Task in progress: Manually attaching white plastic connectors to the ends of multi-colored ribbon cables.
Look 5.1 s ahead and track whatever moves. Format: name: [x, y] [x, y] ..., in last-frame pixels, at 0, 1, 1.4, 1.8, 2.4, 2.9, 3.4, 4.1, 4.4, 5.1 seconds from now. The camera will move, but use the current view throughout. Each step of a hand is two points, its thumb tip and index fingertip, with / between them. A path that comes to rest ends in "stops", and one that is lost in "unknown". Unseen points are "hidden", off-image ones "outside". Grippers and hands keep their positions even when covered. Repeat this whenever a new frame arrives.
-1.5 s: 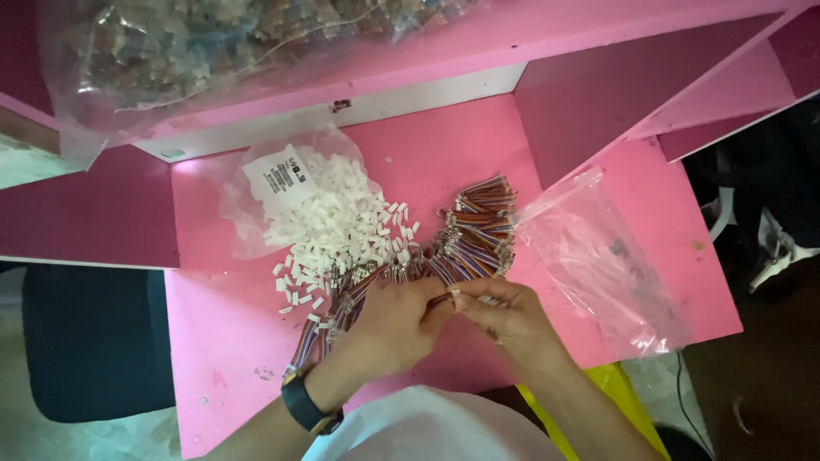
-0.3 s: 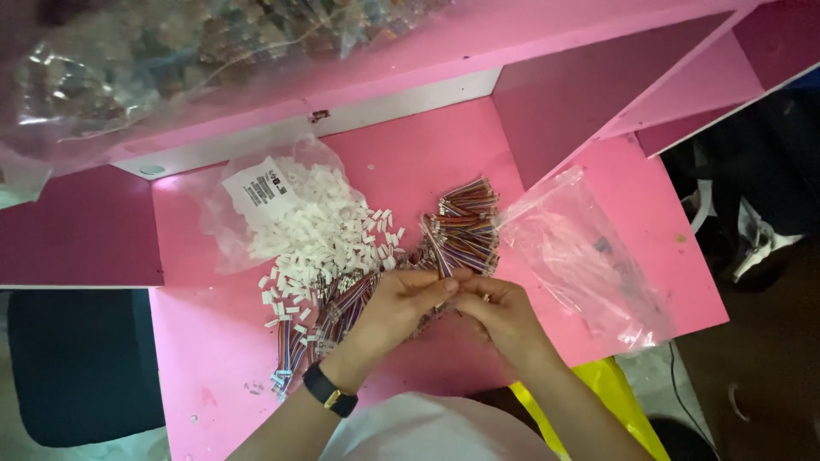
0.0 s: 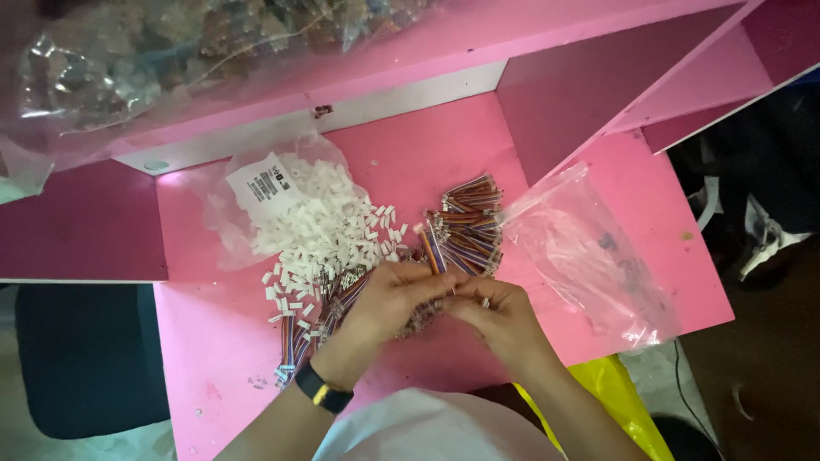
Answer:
multi-colored ribbon cable: [433, 254] [479, 325] [494, 327] [488, 331] [485, 340] [484, 334] [473, 324] [481, 327] [480, 320] [445, 314]
white plastic connector: hidden hidden [508, 324] [507, 322] [505, 334] [502, 329] [489, 322] [497, 315] [496, 311] [464, 310]
left hand: [446, 282]/[448, 296] [488, 303]/[499, 312] [501, 335]/[511, 346] [499, 336]/[503, 345] [488, 352]/[492, 366] [488, 344]/[489, 357] [478, 333]/[476, 346] [477, 320]/[482, 325] [474, 328]/[472, 349] [448, 323]/[437, 345]
right hand: [451, 307]/[451, 308] [511, 285]/[488, 292] [529, 302]/[513, 301] [513, 333]/[493, 314] [521, 344]/[502, 328] [517, 337]/[499, 317] [495, 338]/[492, 319] [502, 324]/[495, 309] [507, 326]/[494, 305] [466, 327]/[460, 314]

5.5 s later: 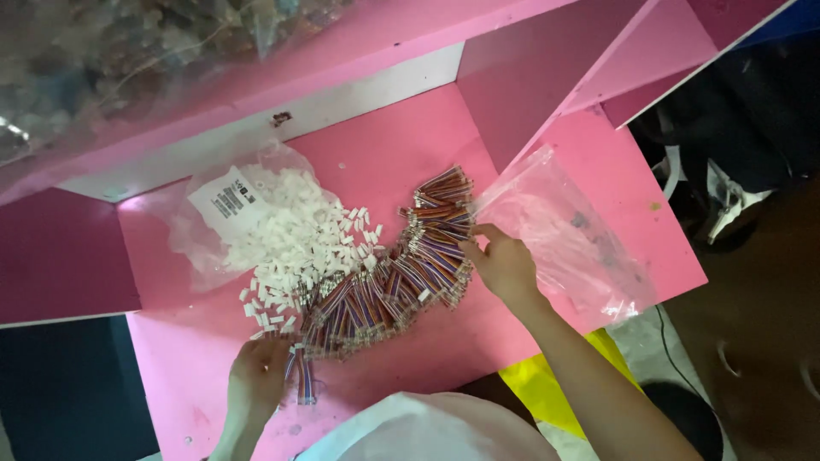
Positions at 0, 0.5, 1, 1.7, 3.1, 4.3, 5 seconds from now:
multi-colored ribbon cable: [448, 236] [446, 237] [431, 263] [427, 305] [413, 315] [415, 350] [409, 354]
white plastic connector: hidden hidden hidden hidden [467, 290] [444, 331] [447, 327]
left hand: [283, 348]/[285, 353] [379, 288]/[384, 280] [434, 275]/[436, 289] [428, 291]/[444, 300] [422, 296]/[437, 289] [431, 352]/[444, 360] [425, 353]/[435, 362]
right hand: [465, 245]/[473, 234] [463, 248]/[471, 244] [455, 268]/[483, 314] [464, 300]/[443, 292] [476, 291]/[446, 269] [453, 333]/[431, 322] [460, 325]/[438, 318]

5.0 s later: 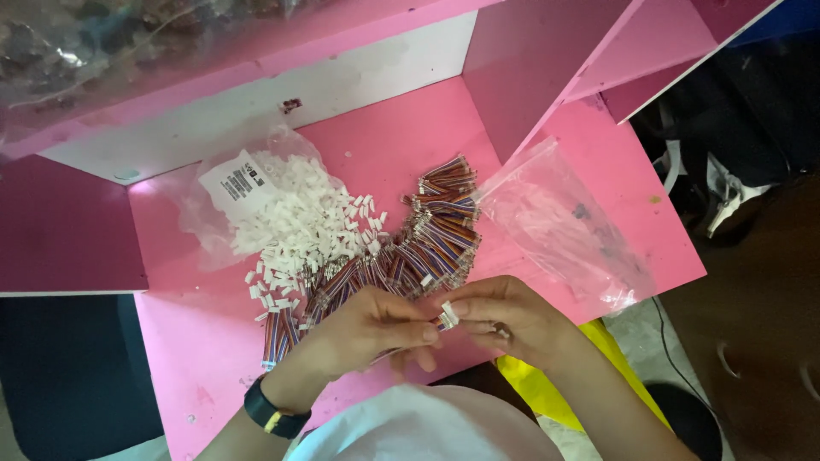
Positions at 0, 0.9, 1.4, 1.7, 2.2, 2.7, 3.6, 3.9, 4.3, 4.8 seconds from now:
multi-colored ribbon cable: [413, 338] [406, 337] [401, 330] [405, 328] [400, 313] [395, 308] [313, 334] [257, 356] stops
multi-colored ribbon cable: hidden hidden hidden hidden hidden hidden hidden [451, 230] [420, 257] [404, 256]
white plastic connector: [450, 312] [444, 311] [442, 310] [441, 313] [431, 308] [423, 304] [352, 315] hidden hidden hidden
left hand: [429, 335]/[439, 344] [425, 328]/[431, 341] [420, 322]/[425, 336] [426, 331]/[427, 339] [414, 315]/[418, 335] [411, 317]/[405, 346] [344, 331]/[353, 331] [252, 344]/[251, 340] [376, 295]/[391, 275] [420, 290]/[432, 290]
right hand: [463, 311]/[441, 304] [457, 314]/[437, 301] [455, 314]/[439, 299] [453, 318]/[440, 302] [438, 316]/[428, 307] [426, 315]/[417, 301] [399, 299]/[398, 303] [462, 249]/[471, 225] [445, 272]/[455, 278] [428, 294]/[421, 297]

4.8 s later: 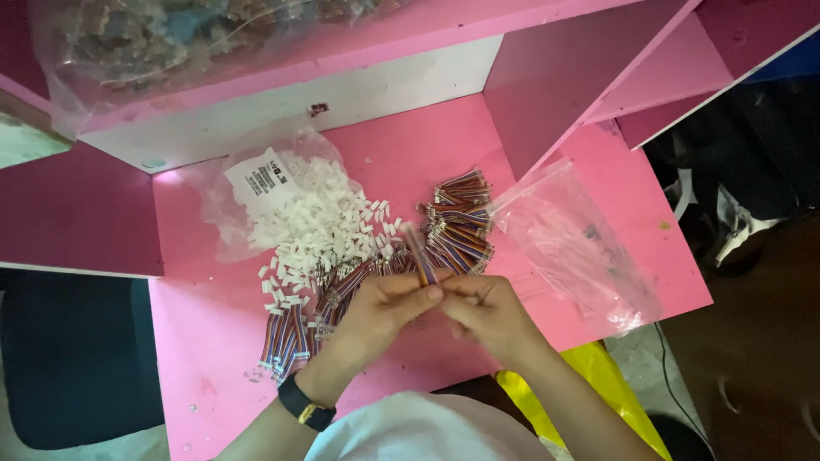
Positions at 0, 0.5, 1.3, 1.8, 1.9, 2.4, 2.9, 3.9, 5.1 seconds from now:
multi-colored ribbon cable: [422, 260] [429, 319] [419, 317] [416, 328] [414, 326] [408, 319] [401, 327] [398, 320] [399, 302]
white plastic connector: hidden hidden hidden [453, 288] [441, 297] [443, 300] [447, 308] [439, 303] [430, 295]
left hand: [436, 293]/[447, 295] [431, 307]/[444, 317] [435, 297]/[448, 301] [428, 320]/[441, 312] [427, 317]/[441, 313] [427, 316]/[437, 316] [419, 321]/[427, 330] [424, 314]/[426, 327] [421, 310]/[412, 333]
right hand: [441, 299]/[433, 302] [454, 280]/[444, 280] [445, 277]/[434, 279] [475, 286]/[469, 281] [459, 292]/[441, 274] [455, 307]/[442, 292] [458, 309]/[445, 299] [453, 308]/[438, 292] [438, 307]/[430, 294]

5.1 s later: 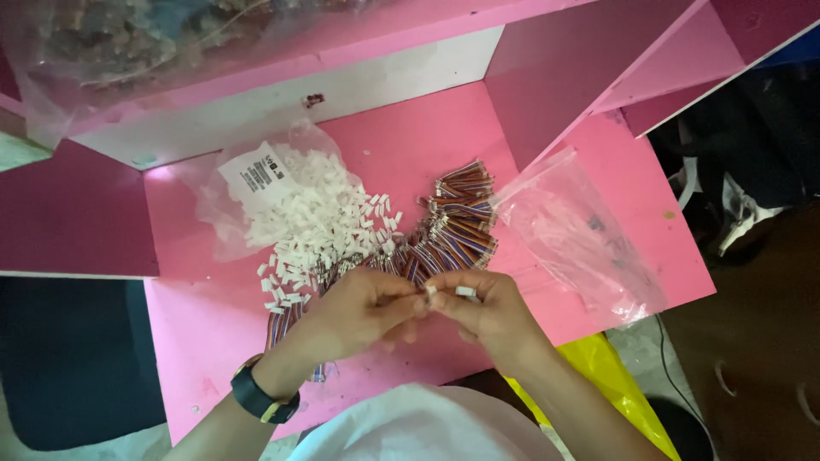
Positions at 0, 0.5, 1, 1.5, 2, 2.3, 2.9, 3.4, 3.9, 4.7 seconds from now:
multi-colored ribbon cable: [400, 301] [397, 305] [401, 297] [387, 297] [252, 344] stops
multi-colored ribbon cable: hidden hidden hidden hidden [460, 236] [462, 235] [444, 255] [435, 286] [427, 324] [401, 315]
left hand: [422, 308]/[414, 332] [409, 318]/[402, 338] [409, 303]/[405, 311] [403, 304]/[404, 309] [257, 320]/[247, 324] [304, 297]/[297, 280] [447, 272]/[454, 274] [439, 269]/[451, 288] [449, 296]/[438, 326] [407, 299]/[424, 295]
right hand: [439, 304]/[430, 290] [431, 315]/[423, 303] [437, 305]/[432, 288] [425, 298]/[417, 287] [477, 257]/[482, 245] [484, 255]/[485, 238] [469, 272]/[463, 282] [450, 312]/[451, 317] [442, 276]/[433, 279] [436, 286]/[415, 271]

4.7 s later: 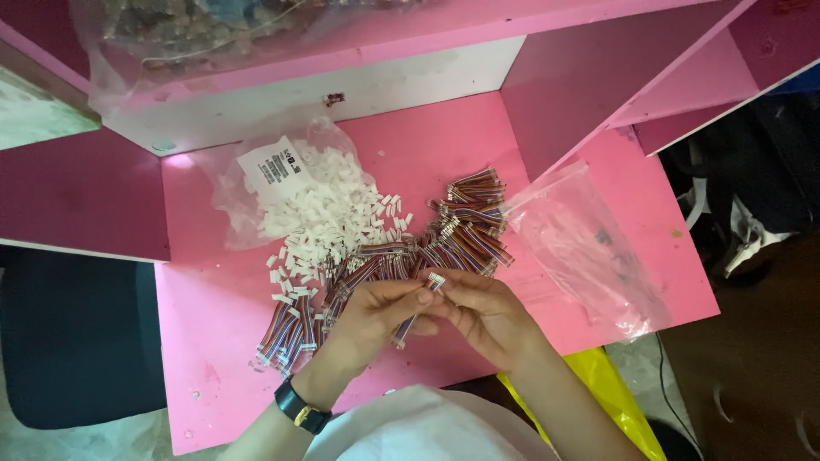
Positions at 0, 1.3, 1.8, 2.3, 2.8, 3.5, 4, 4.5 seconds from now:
multi-colored ribbon cable: [415, 315] [399, 321] [403, 316] [405, 298] [401, 304] [388, 317] [263, 318] [263, 318]
white plastic connector: [437, 279] [445, 296] [442, 294] [435, 286] [429, 296] [415, 311] hidden hidden
left hand: [424, 298]/[440, 297] [420, 310]/[428, 323] [421, 310]/[428, 318] [422, 303]/[429, 309] [409, 309]/[418, 324] [403, 322]/[394, 340] [345, 253]/[353, 245] [391, 242]/[389, 243]
right hand: [452, 289]/[431, 273] [455, 296]/[444, 280] [457, 297]/[443, 282] [442, 298]/[441, 283] [433, 310]/[433, 294] [422, 321]/[414, 313] [448, 267]/[450, 282] [416, 280]/[408, 291]

